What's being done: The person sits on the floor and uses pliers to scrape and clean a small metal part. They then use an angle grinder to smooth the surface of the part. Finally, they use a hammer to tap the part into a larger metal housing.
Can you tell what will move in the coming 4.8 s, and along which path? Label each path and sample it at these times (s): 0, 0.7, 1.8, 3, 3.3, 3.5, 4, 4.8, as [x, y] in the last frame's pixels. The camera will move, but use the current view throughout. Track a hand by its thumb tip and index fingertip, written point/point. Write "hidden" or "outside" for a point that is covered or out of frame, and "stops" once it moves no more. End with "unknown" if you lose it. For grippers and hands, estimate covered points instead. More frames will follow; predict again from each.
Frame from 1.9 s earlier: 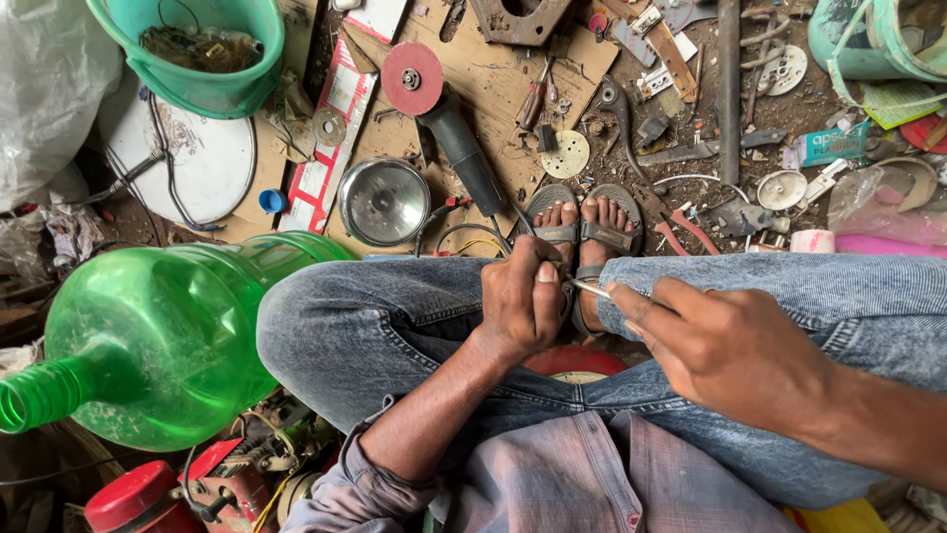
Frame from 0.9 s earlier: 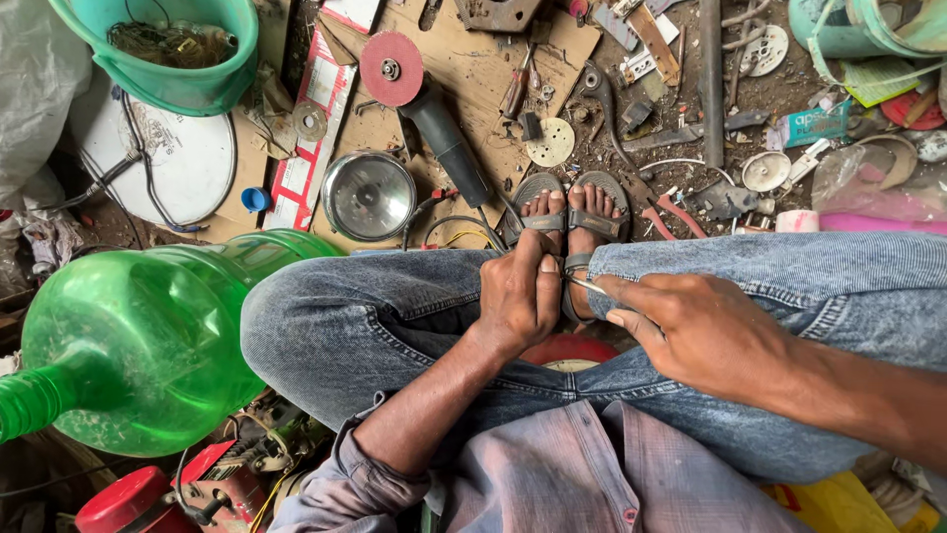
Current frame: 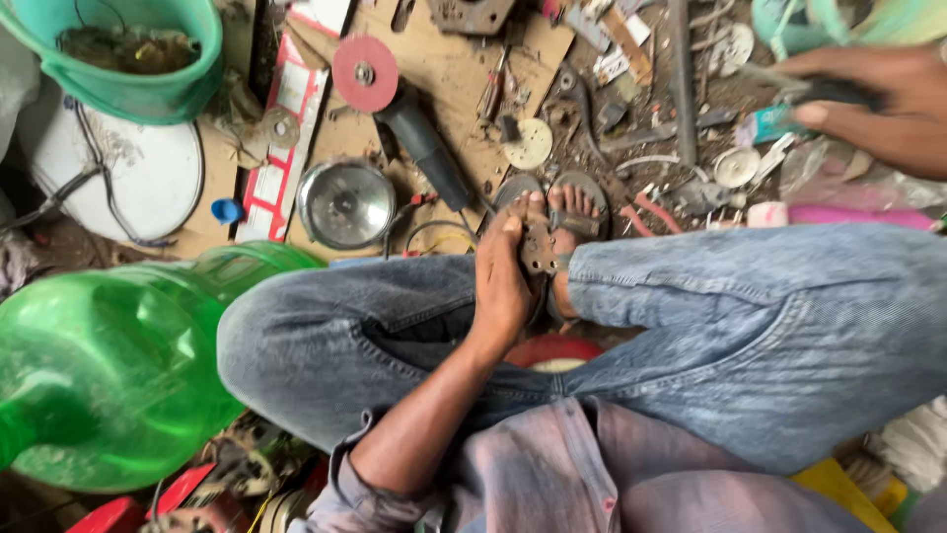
small rusty metal part: [539, 249] [573, 232] [462, 270] [487, 273] [498, 285] [503, 288] [585, 300] [494, 268]
black-handled screwdriver: [818, 90] [645, 173] stops
pink-handled pliers: [639, 212] [626, 205] [670, 315] [578, 333] [575, 356] [585, 357] [628, 315] [569, 288]
left hand: [513, 231]/[527, 217] [542, 232]/[569, 193] [466, 315]/[499, 213] [452, 252]/[495, 235] [465, 269]/[503, 248] [480, 281]/[512, 257] [561, 310]/[572, 296] [459, 239]/[517, 226]
right hand: [785, 136]/[758, 100] [631, 216]/[639, 180] [725, 309]/[674, 255] [650, 348]/[624, 338] [649, 352]/[627, 338] [644, 363]/[636, 363] [649, 314]/[644, 299] [651, 306]/[630, 274]

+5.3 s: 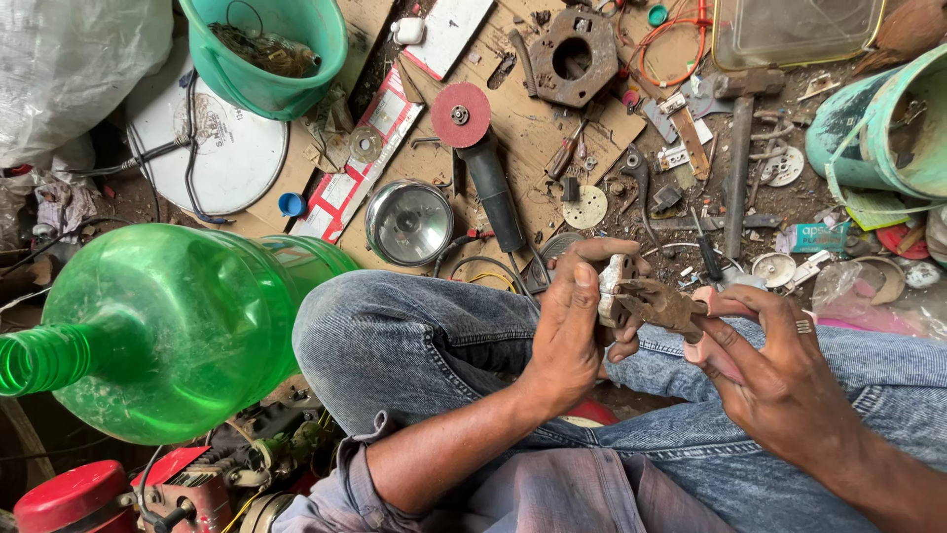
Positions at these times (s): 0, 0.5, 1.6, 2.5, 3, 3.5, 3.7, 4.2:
small rusty metal part: [614, 290] [622, 300] [625, 319] [596, 326] [604, 300] [628, 273] [615, 328] [617, 288]
pink-handled pliers: [692, 318] [692, 318] [691, 340] [698, 328] [704, 324] [708, 320] [707, 331] [725, 315]
left hand: [583, 269]/[629, 251] [592, 279]/[638, 257] [586, 285]/[648, 287] [599, 273]/[612, 294] [601, 265]/[617, 284] [617, 285]/[635, 250] [629, 270]/[635, 304] [597, 268]/[619, 229]
right hand: [707, 364]/[698, 317] [701, 355]/[698, 313] [701, 348]/[738, 301] [711, 342]/[755, 283] [721, 335]/[755, 290] [726, 342]/[741, 292] [724, 344]/[750, 293] [747, 323]/[767, 289]

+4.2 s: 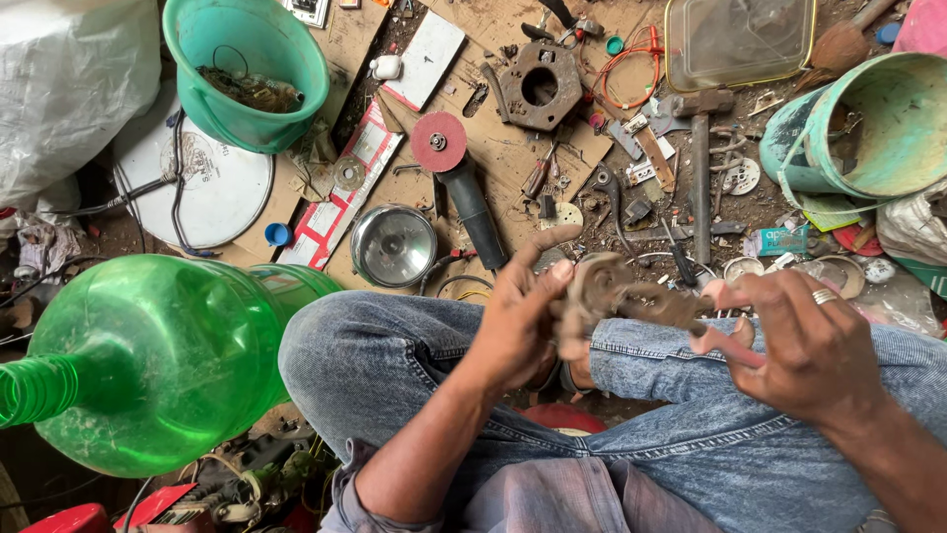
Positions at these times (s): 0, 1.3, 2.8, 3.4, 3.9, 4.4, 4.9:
small rusty metal part: [589, 293] [592, 278] hidden hidden [693, 226] [730, 173] [733, 283]
pink-handled pliers: [695, 315] [701, 342] [732, 253] [789, 236] [819, 242] [846, 219] [796, 265]
left hand: [567, 275]/[588, 238] [604, 312]/[598, 236] [541, 217]/[539, 231] [620, 294]/[621, 285] [686, 244]/[690, 226] [726, 187]/[731, 173] [740, 310]/[719, 264]
right hand: [717, 322]/[732, 288] [694, 387]/[656, 348] [767, 299]/[742, 265] [824, 302]/[792, 247] [862, 309]/[850, 249] [845, 274]/[841, 228] [731, 334]/[773, 250]

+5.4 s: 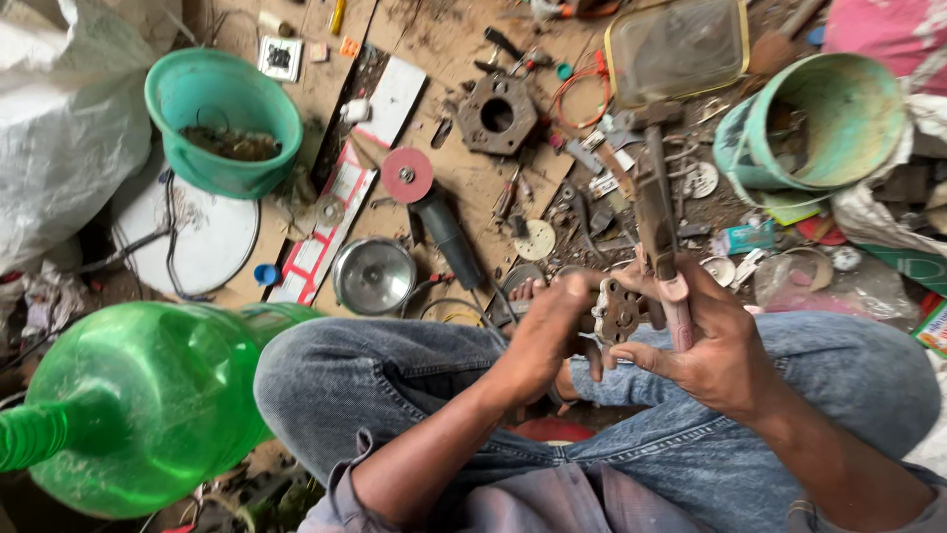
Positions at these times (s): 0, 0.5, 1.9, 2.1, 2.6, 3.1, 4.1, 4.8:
small rusty metal part: [617, 311] [584, 310] [503, 264] [503, 261] [502, 271] [491, 273] [493, 280] [515, 239]
pink-handled pliers: [664, 266] [609, 249] [607, 317] [547, 318] [580, 304] [576, 306] [572, 313] [793, 180]
left hand: [578, 282]/[617, 291] [566, 302]/[571, 281] [478, 251]/[466, 236] [467, 249]/[470, 237] [469, 233]/[500, 246] [452, 237]/[501, 261] [454, 246]/[503, 264] [495, 231]/[513, 225]
right hand: [621, 358]/[624, 279] [595, 350]/[592, 279] [613, 341]/[615, 311] [592, 357]/[588, 329] [627, 342]/[609, 320] [624, 349]/[595, 319] [624, 333]/[610, 321] [807, 234]/[790, 216]

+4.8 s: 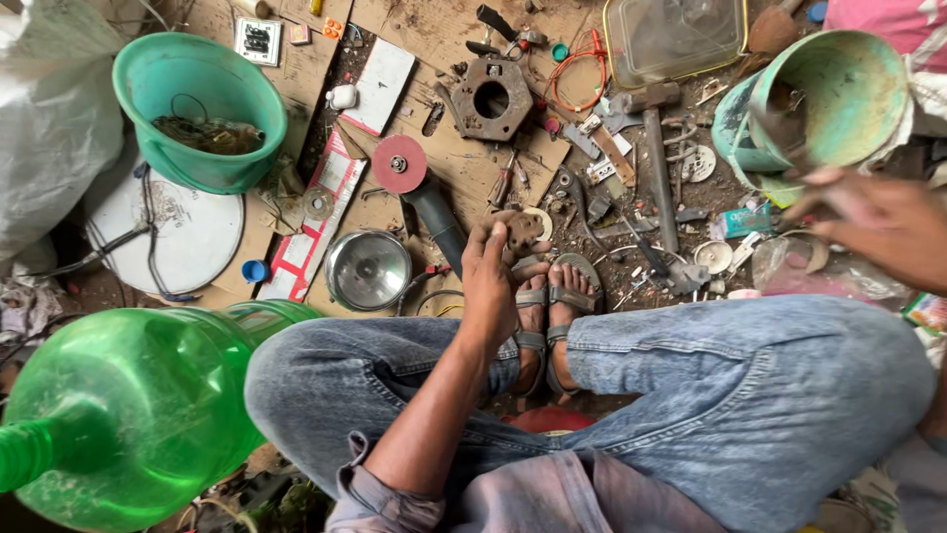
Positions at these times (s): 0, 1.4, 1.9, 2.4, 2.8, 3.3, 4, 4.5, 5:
small rusty metal part: [516, 232] [520, 106] [514, 111] [519, 111] [521, 102] [518, 107] [525, 111] [516, 109] [584, 153]
pink-handled pliers: [814, 175] [634, 288] stops
rusty hammer: [658, 163] [673, 130] [561, 131] [569, 128] [572, 135] [610, 117] [582, 132] [616, 133] [671, 192]
left hand: [496, 225]/[515, 217] [528, 115]/[508, 94] [525, 128]/[509, 100] [529, 122]/[511, 96] [526, 122]/[505, 95] [531, 113]/[519, 105] [537, 123]/[519, 92] [533, 120]/[513, 95] [564, 160]/[571, 122]
right hand: [816, 223]/[800, 204] [666, 161]/[677, 153] [571, 153]/[573, 122] [580, 151]/[581, 120] [584, 156]/[583, 128] [614, 147]/[611, 131] [593, 157]/[593, 119] [623, 161]/[631, 124] [685, 210]/[696, 184]

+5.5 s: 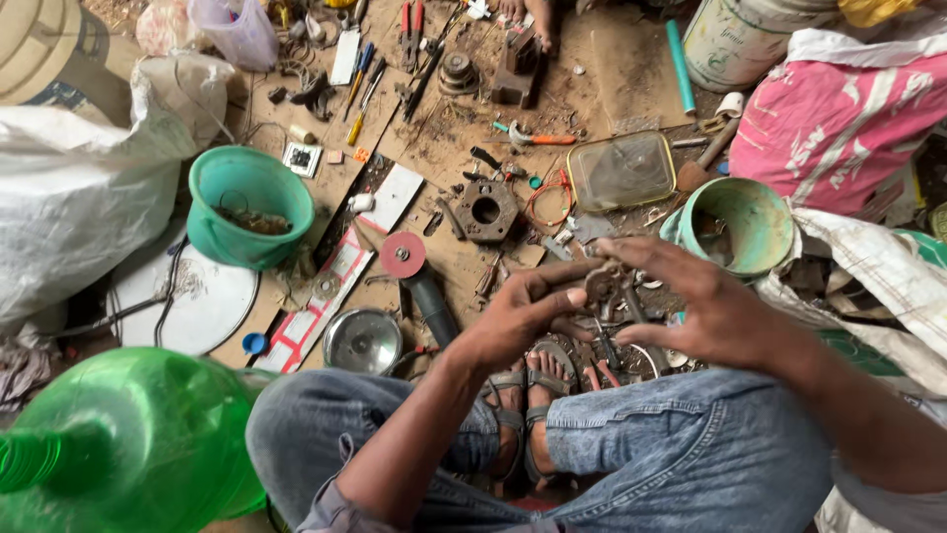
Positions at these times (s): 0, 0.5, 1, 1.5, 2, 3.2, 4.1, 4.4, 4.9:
small rusty metal part: [602, 281] [594, 337] [581, 339] [581, 332] [575, 326] [477, 210] [477, 217] [477, 213] [480, 209]
rusty hammer: [632, 301] [632, 301] [632, 301] [632, 301] [632, 301] [632, 301] [599, 237] [585, 233] [463, 162]
left hand: [580, 295]/[598, 265] [572, 353]/[591, 326] [560, 352]/[586, 332] [561, 350]/[587, 349] [556, 341]/[590, 359] [459, 227]/[458, 192] [478, 231]/[473, 204] [478, 228]/[472, 202] [482, 223]/[473, 200]
right hand: [621, 343]/[604, 248] [586, 375]/[589, 303] [576, 378]/[574, 305] [575, 380]/[571, 299] [579, 358]/[592, 291] [480, 222]/[476, 195] [630, 287]/[652, 285] [619, 285]/[631, 295] [517, 228]/[529, 237]

